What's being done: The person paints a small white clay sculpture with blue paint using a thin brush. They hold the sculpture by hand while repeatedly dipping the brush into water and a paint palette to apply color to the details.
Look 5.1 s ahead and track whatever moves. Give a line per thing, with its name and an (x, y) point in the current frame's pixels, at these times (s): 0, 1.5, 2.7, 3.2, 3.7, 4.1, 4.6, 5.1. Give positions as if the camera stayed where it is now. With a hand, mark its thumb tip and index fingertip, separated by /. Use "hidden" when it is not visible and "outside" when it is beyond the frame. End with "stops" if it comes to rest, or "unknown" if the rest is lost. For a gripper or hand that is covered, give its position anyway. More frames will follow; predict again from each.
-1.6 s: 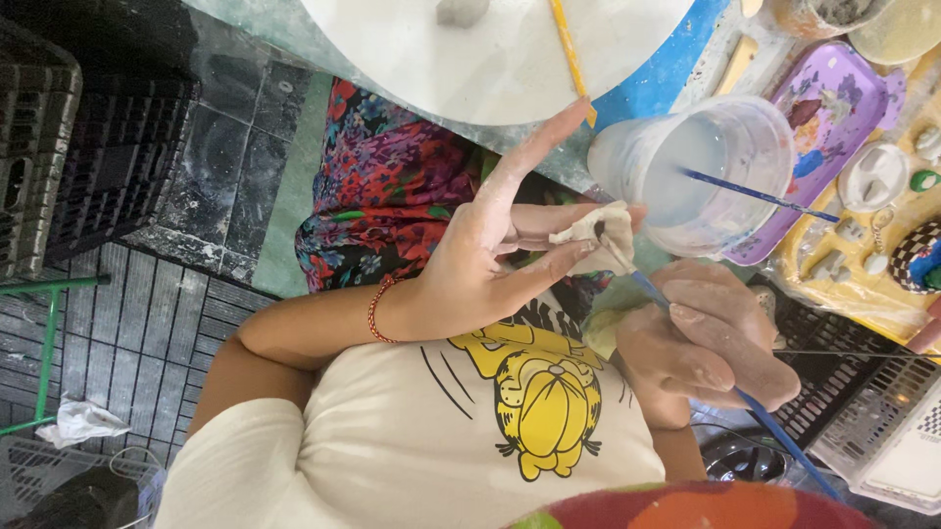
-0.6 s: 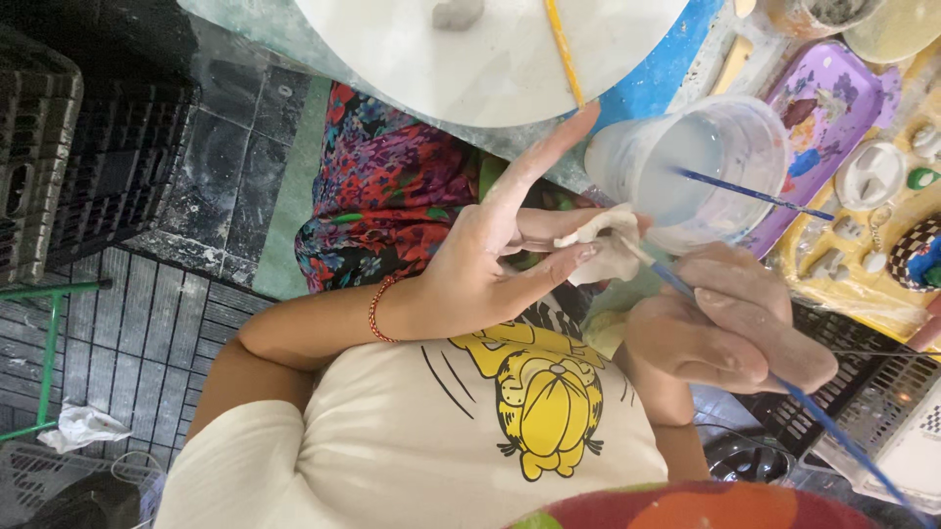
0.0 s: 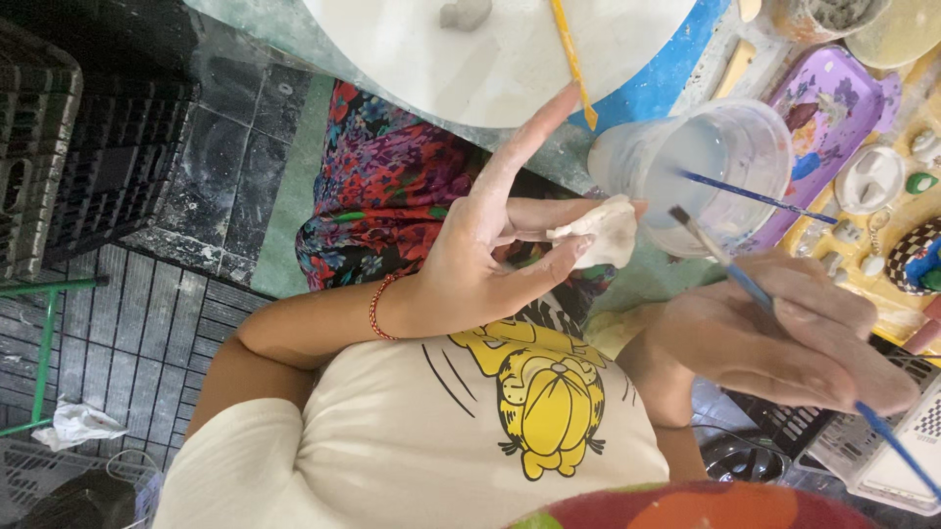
small white clay sculpture: (603, 232) (582, 298) (611, 282) (599, 247) (591, 240) (583, 238) (581, 236) (560, 208)
light blue paintbrush with silver ferrule: (806, 348) (746, 259) (768, 259) (799, 286) (804, 289) (804, 290) (800, 288) (817, 269)
left hand: (570, 242)/(548, 103) (595, 325)/(559, 238) (612, 295)/(597, 223) (609, 267)/(553, 202) (608, 257)/(542, 200) (602, 255)/(543, 198) (604, 249)/(545, 197) (593, 225)/(577, 162)
right hand: (875, 361)/(857, 306) (813, 236)/(756, 253) (799, 274)/(841, 239) (738, 286)/(894, 306) (729, 265)/(866, 323) (734, 276)/(867, 315) (805, 299)/(891, 292) (882, 296)/(883, 263)

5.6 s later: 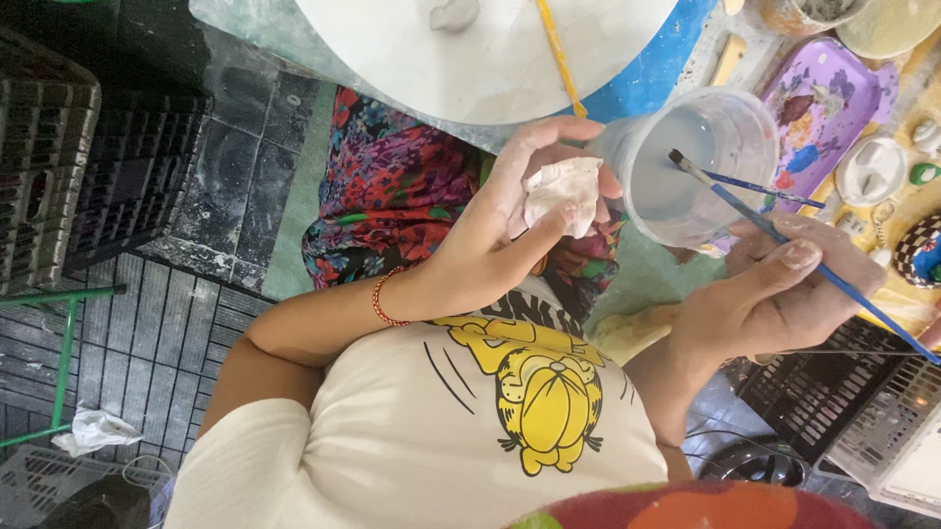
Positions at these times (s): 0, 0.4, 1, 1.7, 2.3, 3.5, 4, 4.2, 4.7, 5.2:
small white clay sculpture: (563, 194) (561, 184) (591, 188) (598, 197) (604, 185) (536, 223) (529, 241) stops
light blue paintbrush with silver ferrule: (809, 262) (808, 260) (801, 305) (753, 296) (709, 326) (783, 314) (776, 323) (773, 328) (767, 323) (770, 313)
left hand: (572, 219)/(580, 138) (576, 211)/(567, 131) (580, 212)/(598, 164) (569, 203)/(602, 178) (567, 196)/(601, 163) (583, 255)/(593, 222) (602, 269)/(603, 249) (602, 263)/(599, 244) (596, 254)/(594, 240) (599, 269)/(595, 254)
right hand: (841, 235)/(820, 217) (836, 240)/(816, 218) (858, 317)/(842, 278) (787, 306)/(774, 266) (721, 335)/(736, 311) (860, 339)/(811, 295) (862, 342)/(823, 291) (853, 351)/(828, 305) (866, 358)/(834, 302) (867, 327)/(821, 278)

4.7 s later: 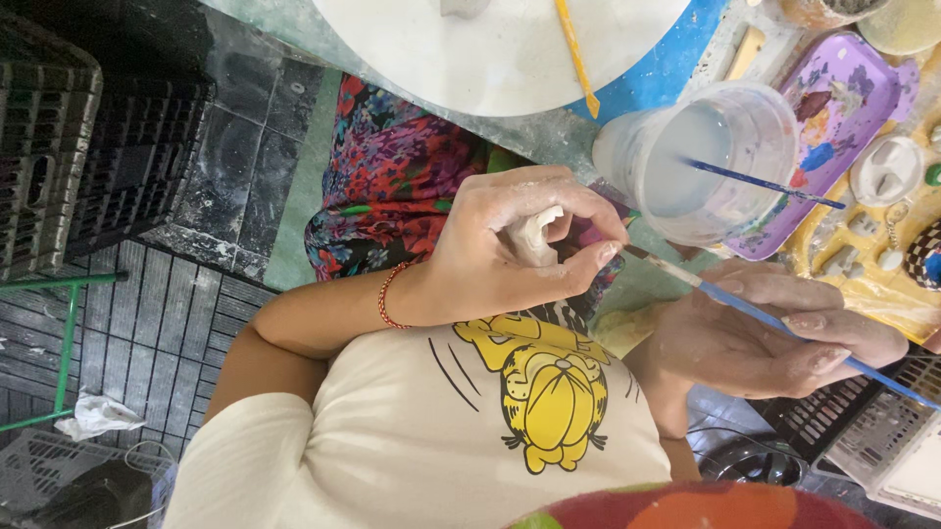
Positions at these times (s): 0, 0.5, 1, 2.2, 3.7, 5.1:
small white clay sculpture: (534, 235) (535, 242) (537, 248) (538, 261) (525, 261) (528, 288)
light blue paintbrush with silver ferrule: (779, 325) (784, 315) (789, 307) (784, 280) (770, 208) (775, 232)
left hand: (606, 254)/(604, 239) (609, 269)/(606, 254) (610, 277)/(612, 260) (609, 294)/(619, 271) (603, 285)/(605, 260) (597, 266)/(609, 245)
right hand: (882, 364)/(850, 305) (885, 332)/(838, 280) (879, 311)/(811, 274) (834, 286)/(832, 252) (643, 291)/(639, 275) (641, 275)/(643, 260)

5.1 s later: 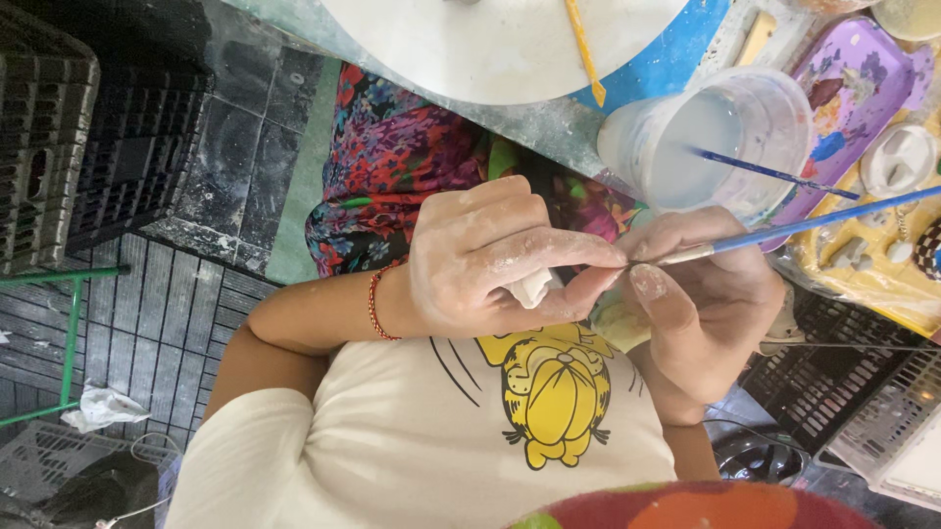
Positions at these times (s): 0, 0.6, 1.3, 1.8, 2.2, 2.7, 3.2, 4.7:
small white clay sculpture: (531, 285) (533, 275) (526, 258) (528, 258) (507, 276) (514, 279) (517, 273) (520, 263)
light blue paintbrush with silver ferrule: (787, 229) (785, 245) (783, 204) (751, 188) (783, 201) (783, 231) (785, 238) (784, 243)
left hand: (602, 263)/(616, 242) (598, 257)/(606, 237) (589, 292)/(600, 254) (590, 309)/(594, 286) (586, 296)/(590, 266) (596, 295)/(606, 265) (597, 283)/(611, 255) (599, 276)/(604, 246)
right hand: (646, 272)/(649, 256) (635, 263)/(648, 252) (636, 291)/(631, 275) (642, 309)/(631, 295) (644, 292)/(642, 278) (640, 287)/(647, 272) (635, 280)/(646, 267) (631, 270)/(646, 256)

